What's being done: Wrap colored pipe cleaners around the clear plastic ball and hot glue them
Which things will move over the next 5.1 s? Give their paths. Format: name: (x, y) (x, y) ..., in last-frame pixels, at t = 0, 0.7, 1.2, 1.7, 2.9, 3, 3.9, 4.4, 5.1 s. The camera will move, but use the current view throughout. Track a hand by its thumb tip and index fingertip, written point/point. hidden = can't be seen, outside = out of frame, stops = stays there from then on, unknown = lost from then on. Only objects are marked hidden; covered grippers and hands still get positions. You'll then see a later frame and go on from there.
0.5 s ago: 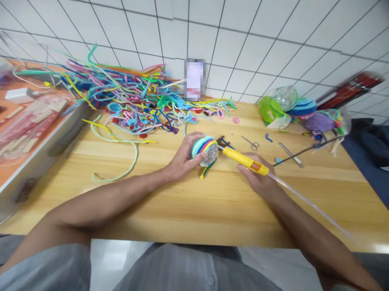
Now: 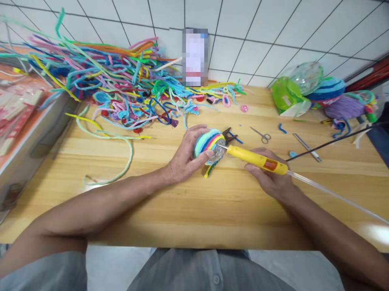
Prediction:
yellow hot glue gun: (257, 160) (250, 161) (250, 161) (249, 162) (246, 161) (247, 159) (245, 164) (246, 163) (248, 162)

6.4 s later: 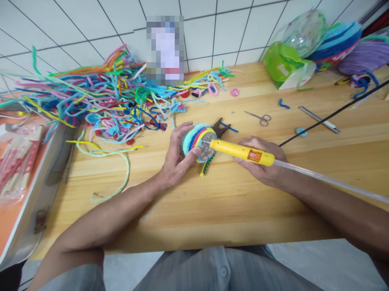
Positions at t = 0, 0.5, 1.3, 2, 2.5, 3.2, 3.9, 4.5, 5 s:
yellow hot glue gun: (242, 152) (240, 153) (240, 154) (243, 150) (243, 150) (332, 79) (346, 96) (335, 97) (335, 97)
small metal scissors: (260, 118) (260, 118) (260, 118) (260, 118) (260, 118) (260, 118) (260, 118) (252, 113) (216, 151)
right hand: (233, 157)/(235, 154) (232, 158)/(234, 154) (233, 158)/(235, 154) (234, 155)/(236, 150) (234, 156)/(236, 151) (301, 97)/(300, 95) (337, 117)/(351, 116) (253, 113)/(257, 118) (222, 151)/(216, 152)

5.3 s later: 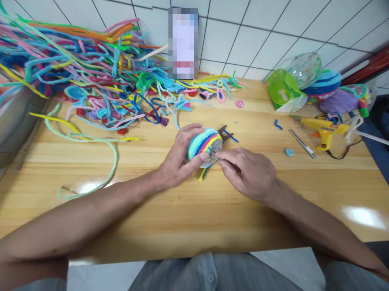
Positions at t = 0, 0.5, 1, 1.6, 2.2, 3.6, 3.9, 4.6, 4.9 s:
small metal scissors: (230, 163) (231, 165) (231, 165) (232, 164) (233, 166) (238, 169) (240, 169) (242, 170) (242, 171)
left hand: (206, 157)/(207, 131) (206, 157)/(207, 131) (207, 157)/(206, 132) (206, 157)/(206, 131) (206, 157)/(207, 131) (204, 157)/(207, 153) (204, 157)/(207, 153) (206, 167)/(210, 152) (204, 163)/(209, 152)

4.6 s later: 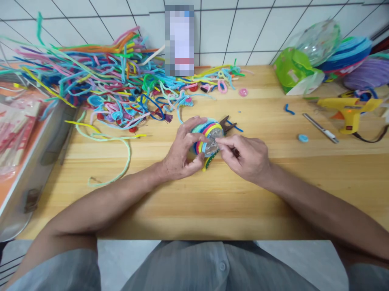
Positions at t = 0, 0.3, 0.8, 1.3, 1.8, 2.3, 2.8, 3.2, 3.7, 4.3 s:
small metal scissors: (230, 149) (230, 149) (241, 120) (243, 123) stops
left hand: (207, 155)/(209, 141) (204, 152)/(208, 141) (205, 151)/(210, 141) (205, 150)/(211, 140) (202, 140)/(207, 127) (202, 141)/(209, 128) (206, 153)/(207, 129) (206, 151)/(209, 127) (206, 151)/(210, 127) (202, 150)/(210, 127)
right hand: (223, 144)/(215, 144) (222, 145)/(214, 145) (245, 118)/(239, 114) (239, 130)/(238, 117) (218, 156)/(214, 123) (214, 149)/(214, 126) (211, 150)/(212, 124) (212, 152)/(200, 138) (215, 148)/(199, 135) (213, 148)/(198, 137)

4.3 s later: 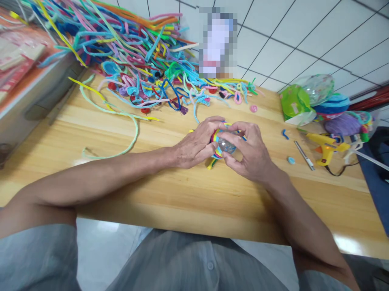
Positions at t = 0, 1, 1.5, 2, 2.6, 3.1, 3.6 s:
left hand: (217, 148)/(229, 129) (222, 155)/(230, 131) (221, 155)/(226, 130) (218, 155)/(223, 130) (220, 157)/(225, 131) stops
right hand: (224, 149)/(216, 136) (223, 150)/(217, 137) (220, 151)/(215, 137) (233, 153)/(230, 139) (227, 151)/(218, 139) stops

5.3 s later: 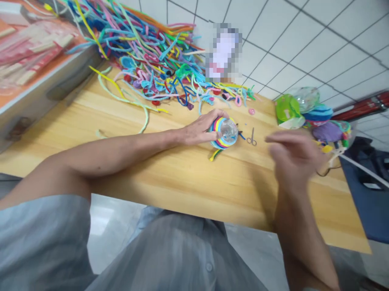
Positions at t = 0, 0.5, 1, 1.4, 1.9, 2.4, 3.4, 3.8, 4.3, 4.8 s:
yellow hot glue gun: (326, 149) (326, 149) (326, 149) (326, 149) (326, 149) (311, 147) (259, 147) stops
left hand: (223, 139)/(226, 120) (223, 140)/(228, 122) (222, 147)/(228, 121) (221, 150)/(227, 121) (216, 149)/(224, 120) (217, 149)/(223, 122) (221, 152)/(228, 122) (221, 145)/(227, 123) stops

